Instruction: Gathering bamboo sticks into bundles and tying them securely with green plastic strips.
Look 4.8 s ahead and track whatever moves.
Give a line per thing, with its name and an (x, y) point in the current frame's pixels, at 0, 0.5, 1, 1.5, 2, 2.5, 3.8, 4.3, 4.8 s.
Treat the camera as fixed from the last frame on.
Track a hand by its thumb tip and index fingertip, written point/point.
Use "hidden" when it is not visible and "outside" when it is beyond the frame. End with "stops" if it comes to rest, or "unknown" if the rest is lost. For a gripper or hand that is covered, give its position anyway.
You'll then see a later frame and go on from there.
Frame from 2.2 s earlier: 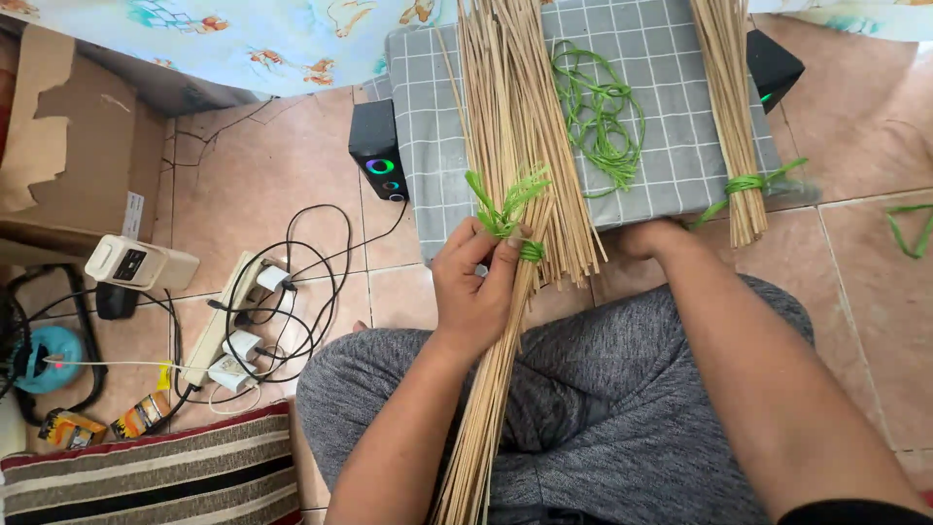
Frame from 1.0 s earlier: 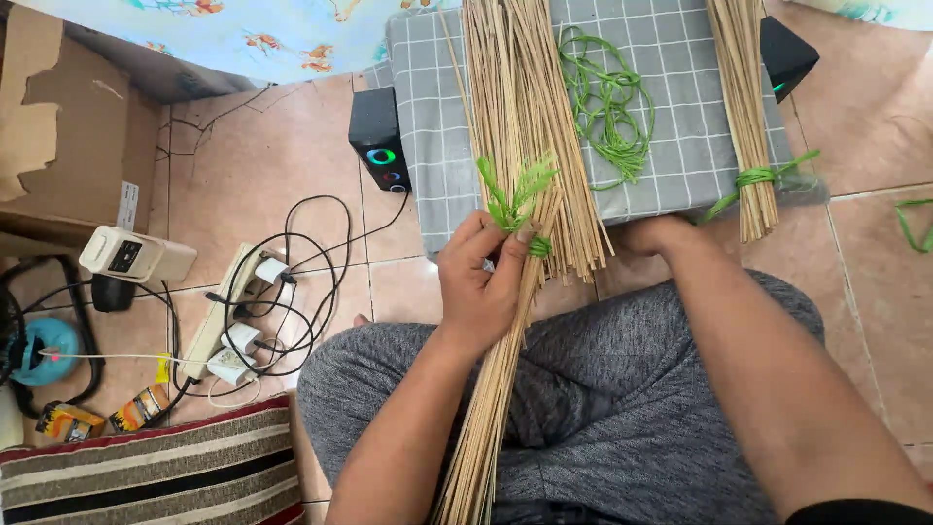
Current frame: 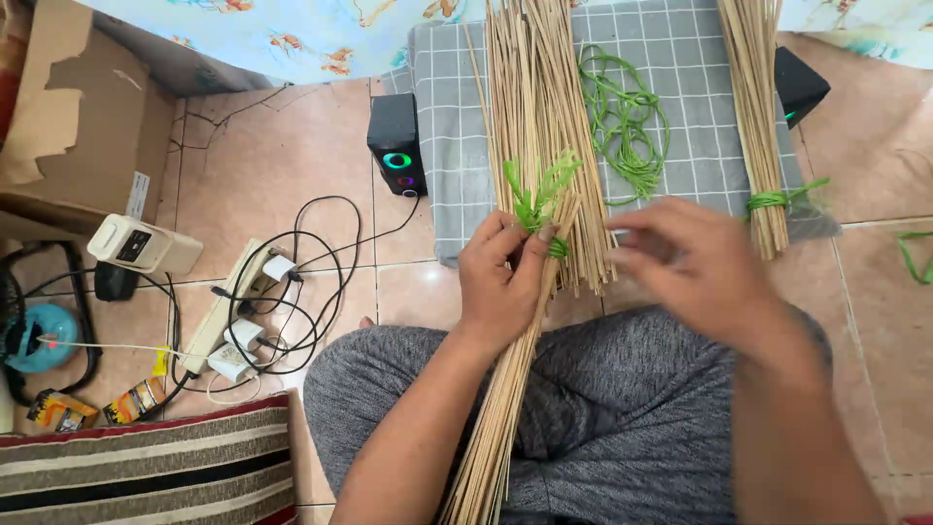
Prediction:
green plastic strip: (538, 219) (527, 211) (553, 234) (553, 236) (544, 242) (564, 238) (572, 255) (570, 267) (569, 257)
left hand: (548, 234)/(544, 250) (546, 221)/(545, 256) (537, 212)/(539, 252) (560, 232)/(562, 228) (560, 235)/(564, 227) (552, 235)/(559, 235) (557, 238)/(563, 216) (550, 220)/(515, 243) (515, 199)/(506, 221)
right hand: (620, 262)/(610, 228) (555, 234)/(554, 222) (573, 217)/(566, 217) (562, 221)/(563, 221) (555, 233)/(540, 244) (573, 214)/(568, 202) (574, 250)/(543, 238) (543, 253)/(537, 251) (543, 246)/(539, 240)

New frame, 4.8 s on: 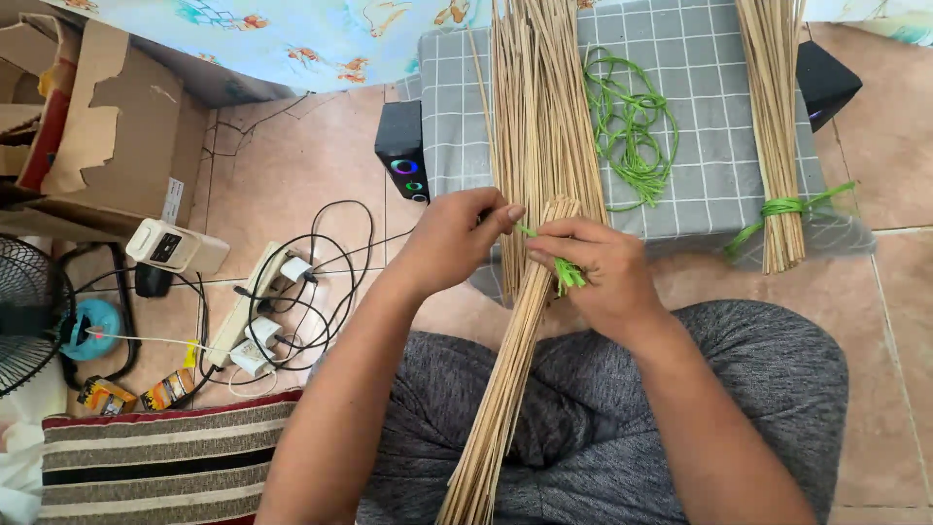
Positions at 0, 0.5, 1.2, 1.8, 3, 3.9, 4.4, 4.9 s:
bundle of bamboo sticks: (513, 362) (513, 363) (516, 352) (526, 351) (510, 347) (517, 358) (519, 358) (489, 352)
green plastic strip: (561, 265) (569, 268) (566, 234) (576, 228) (549, 220) (562, 253) (566, 257) (513, 237)
left hand: (507, 208)/(501, 229) (518, 256)/(519, 242) (539, 229)/(569, 233) (562, 247)/(568, 222) (543, 232)/(547, 222) (546, 240)/(554, 254) (544, 235)/(557, 238) (483, 211)/(478, 165)
right hand: (534, 255)/(531, 249) (544, 253)/(536, 245) (566, 224)/(565, 229) (578, 213)/(577, 214) (569, 222)/(564, 222) (568, 255)/(563, 235) (570, 244)/(567, 237) (652, 276)/(644, 260)

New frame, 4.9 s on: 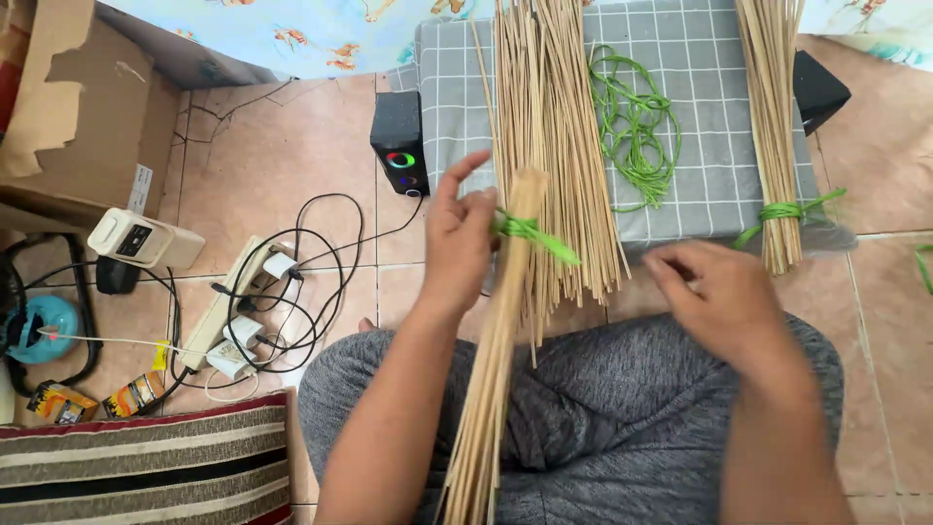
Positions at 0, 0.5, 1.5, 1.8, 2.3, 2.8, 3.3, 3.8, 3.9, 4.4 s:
bundle of bamboo sticks: (494, 347) (485, 357) (479, 379) (489, 387) (502, 384) (447, 283) (394, 290) (780, 134) (826, 135) (759, 80)
green plastic strip: (522, 229) (513, 225) (507, 231) (525, 232) (568, 224) (621, 220) (668, 311) (792, 362) (799, 341) hidden
left hand: (493, 201)/(489, 152) (484, 194)/(489, 156) (493, 208)/(472, 179) (526, 272)/(489, 231) (581, 368)/(567, 308) (505, 285)/(516, 237) (557, 281)/(542, 278) (666, 262)/(661, 204) (550, 195)/(537, 157) (523, 201)/(505, 174)
right hand: (657, 273)/(648, 257) (670, 296)/(656, 250) (661, 272)/(665, 262) (658, 268)/(663, 260) (663, 274)/(662, 266) (661, 277)/(660, 267) (658, 328)/(710, 271) (778, 327)/(824, 285) (807, 316)/(874, 262) (738, 199)/(751, 150)

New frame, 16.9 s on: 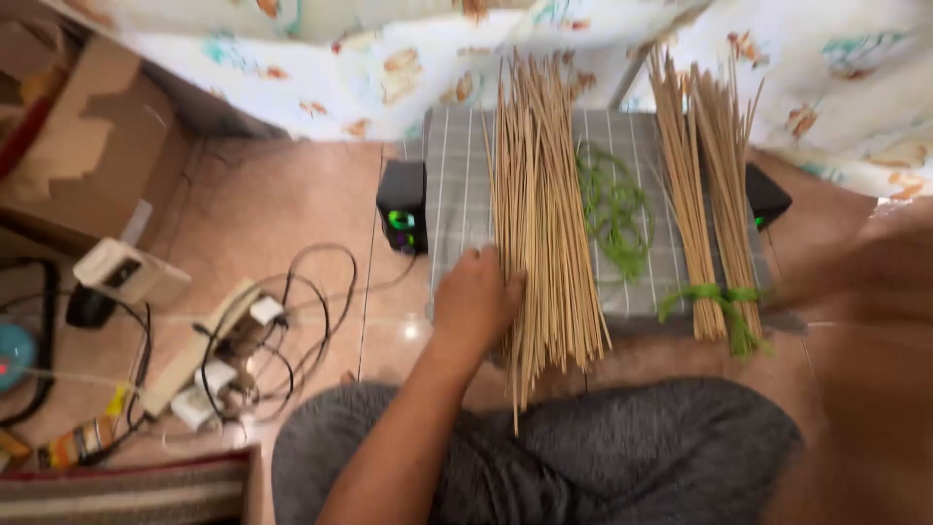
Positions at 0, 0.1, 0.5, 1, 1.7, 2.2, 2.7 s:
bunch of loose bamboo sticks: (563, 226) (563, 226) (563, 226) (563, 226) (558, 232) (565, 241) (573, 248)
left hand: (518, 280)/(493, 273) (517, 289)/(493, 287) (519, 277)/(490, 238) (536, 289)/(533, 258) stops
right hand: (748, 323)/(769, 280) (649, 303)/(677, 258) (562, 308)/(594, 271) (549, 327)/(577, 281) (554, 322)/(583, 275) (564, 325)/(583, 285) (565, 328)/(586, 292)

